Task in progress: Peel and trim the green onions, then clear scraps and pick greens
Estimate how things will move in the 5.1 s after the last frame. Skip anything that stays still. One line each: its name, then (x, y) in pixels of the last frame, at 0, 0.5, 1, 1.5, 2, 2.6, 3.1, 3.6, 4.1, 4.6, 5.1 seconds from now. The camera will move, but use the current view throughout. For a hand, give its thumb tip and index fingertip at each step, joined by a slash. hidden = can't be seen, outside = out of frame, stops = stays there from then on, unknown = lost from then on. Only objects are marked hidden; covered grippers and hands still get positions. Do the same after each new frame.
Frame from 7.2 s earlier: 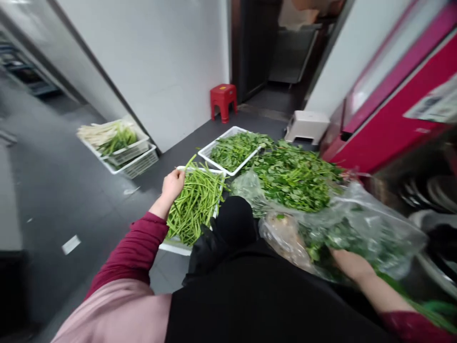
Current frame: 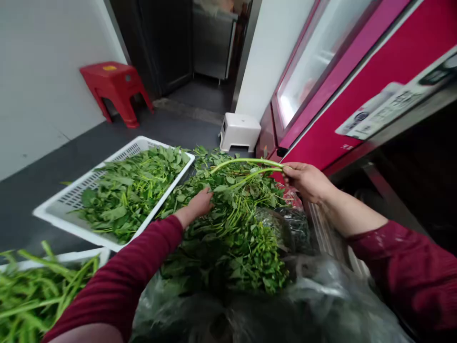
long water spinach stalks: (253, 166) outside hidden hidden hidden hidden hidden hidden outside outside outside
left hand: (212, 203)/(213, 197) outside unknown

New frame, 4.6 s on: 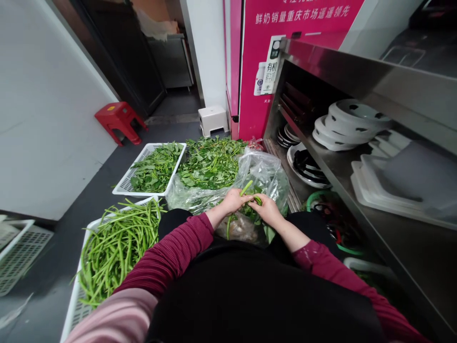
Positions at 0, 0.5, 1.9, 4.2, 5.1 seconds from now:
long water spinach stalks: (237, 202) (237, 201) (206, 224) hidden hidden
small leafy water spinach sprigs: (263, 212) (271, 227) (141, 159) hidden hidden
left hand: (253, 196)/(249, 201) (249, 204)/(245, 205) (211, 211)/(211, 211) (206, 191)/(205, 190) (207, 176)/(203, 170)
right hand: (249, 203)/(250, 201) (252, 206)/(255, 207) (125, 137)/(137, 140) (251, 223)/(244, 221) (246, 223)/(238, 219)

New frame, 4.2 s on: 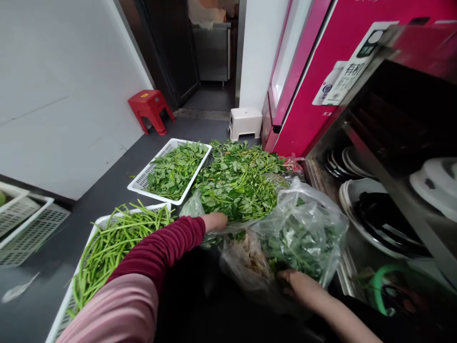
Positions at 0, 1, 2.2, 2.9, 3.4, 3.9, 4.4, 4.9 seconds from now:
bunch of leafy water spinach: hidden (235, 184) (236, 178) (233, 183) (205, 155) (255, 278) (290, 323) (284, 339)
left hand: (230, 217)/(228, 213) (232, 194)/(228, 184) (232, 185)/(230, 185) (231, 191)/(230, 190) (212, 165)/(210, 163) (309, 242)/(303, 239) (288, 341)/(262, 278) (275, 334)/(281, 307)
right hand: (289, 291)/(276, 280) (281, 289)/(268, 274) (282, 288)/(270, 277) (286, 291)/(271, 278) (282, 289)/(272, 275) (317, 274)/(286, 232) (300, 280)/(289, 274) (291, 315)/(279, 288)

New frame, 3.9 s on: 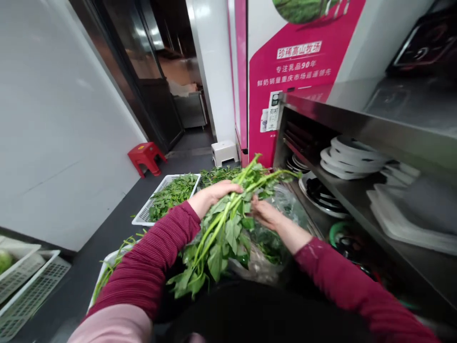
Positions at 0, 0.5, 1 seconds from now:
bunch of leafy water spinach: (225, 214) (251, 242) (249, 250)
left hand: (243, 192)/(245, 195) (256, 257)/(241, 234) (246, 251)/(250, 242)
right hand: (250, 205)/(242, 199) (252, 218)/(249, 221) (254, 241)/(249, 235)

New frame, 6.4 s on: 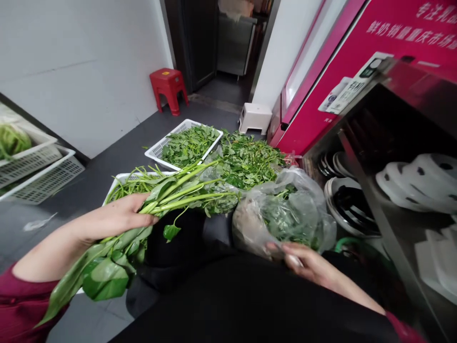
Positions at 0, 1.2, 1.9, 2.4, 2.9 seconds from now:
bunch of leafy water spinach: (149, 212) (230, 212) (266, 204) (239, 173) (272, 194)
clear plastic bag of scraps: hidden (277, 218) (306, 226) (279, 218) (340, 232)
left hand: (158, 218)/(164, 209) (229, 222)/(229, 221) (275, 216)/(272, 211) (244, 185)/(246, 185) (274, 207)/(273, 203)

